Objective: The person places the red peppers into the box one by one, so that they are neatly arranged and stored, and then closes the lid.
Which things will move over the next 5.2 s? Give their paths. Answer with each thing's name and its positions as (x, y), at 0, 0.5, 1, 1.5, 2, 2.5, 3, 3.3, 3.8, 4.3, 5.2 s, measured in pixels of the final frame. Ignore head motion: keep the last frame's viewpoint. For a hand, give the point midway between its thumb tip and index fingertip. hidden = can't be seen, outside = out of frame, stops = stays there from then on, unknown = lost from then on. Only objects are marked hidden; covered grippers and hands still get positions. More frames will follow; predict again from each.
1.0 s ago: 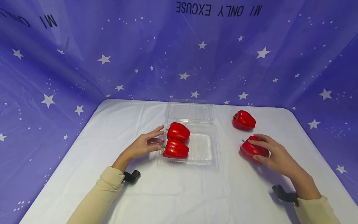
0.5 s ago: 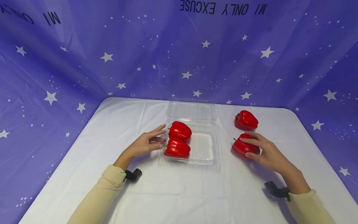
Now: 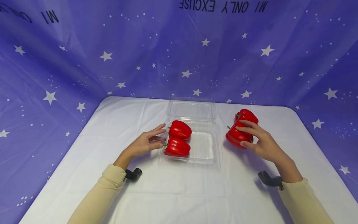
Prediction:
red bell pepper: (239, 136) (231, 126) (219, 123) (208, 127) (207, 130) (205, 132) stops
right hand: (239, 137) (228, 130) (218, 127) (206, 130) (204, 133) (202, 137) (201, 138) (200, 138) (200, 137) (204, 134) (231, 115)

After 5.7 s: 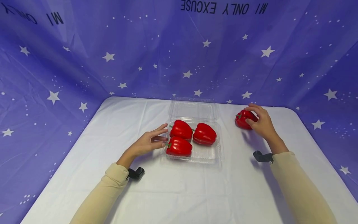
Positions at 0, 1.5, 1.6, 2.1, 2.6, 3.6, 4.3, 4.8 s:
red bell pepper: (246, 119) (245, 119) (245, 119) (248, 118) (251, 119) (239, 123) (222, 135) (212, 144)
right hand: (246, 115) (243, 119) (243, 119) (246, 117) (247, 121) (236, 126) (218, 139) (208, 149)

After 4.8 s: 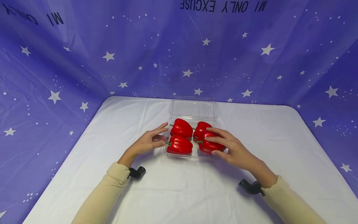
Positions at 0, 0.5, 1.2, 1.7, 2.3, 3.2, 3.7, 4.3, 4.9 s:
red bell pepper: (212, 142) (210, 145) (207, 147) stops
right hand: (208, 148) (206, 149) (202, 152) (205, 151) (204, 152) (215, 131) (222, 113) (220, 108) (218, 108)

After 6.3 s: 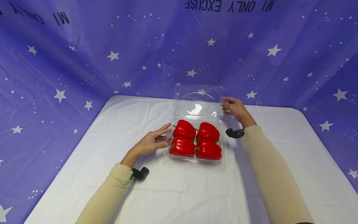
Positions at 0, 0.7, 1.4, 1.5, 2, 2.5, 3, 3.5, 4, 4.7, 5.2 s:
clear plastic box's hinged lid: (197, 101) (198, 98) (199, 97) (199, 97) (199, 97) (200, 97) (199, 96) stops
left hand: (168, 138) (169, 138) (168, 138) (169, 138) (167, 136) (157, 120) (156, 102) (166, 94) (170, 91) stops
right hand: (221, 101) (223, 93) stops

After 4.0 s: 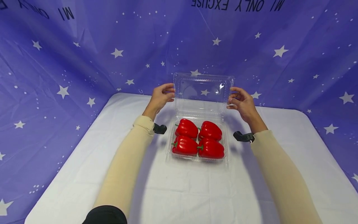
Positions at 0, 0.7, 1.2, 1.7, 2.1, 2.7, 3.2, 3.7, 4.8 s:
clear plastic box's hinged lid: (203, 94) (203, 94) (203, 93) (204, 95) (205, 97) (204, 100) (203, 100) (204, 102) (203, 108)
left hand: (174, 90) (174, 91) (175, 90) (173, 85) (172, 88) (171, 94) (170, 95) (170, 99) (170, 108)
right hand: (228, 94) (228, 94) (230, 95) (238, 88) (239, 91) (236, 98) (235, 100) (237, 104) (236, 113)

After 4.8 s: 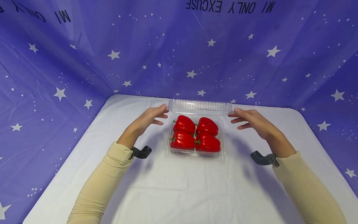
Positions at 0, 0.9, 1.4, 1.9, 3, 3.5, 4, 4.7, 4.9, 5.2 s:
clear plastic box's hinged lid: (199, 108) (199, 116) (199, 121) (198, 123) (197, 128) stops
left hand: (167, 108) (165, 117) (166, 123) (167, 126) (167, 132) (167, 135) (168, 133) stops
right hand: (231, 112) (231, 123) (231, 127) (229, 130) (226, 138) (224, 139) stops

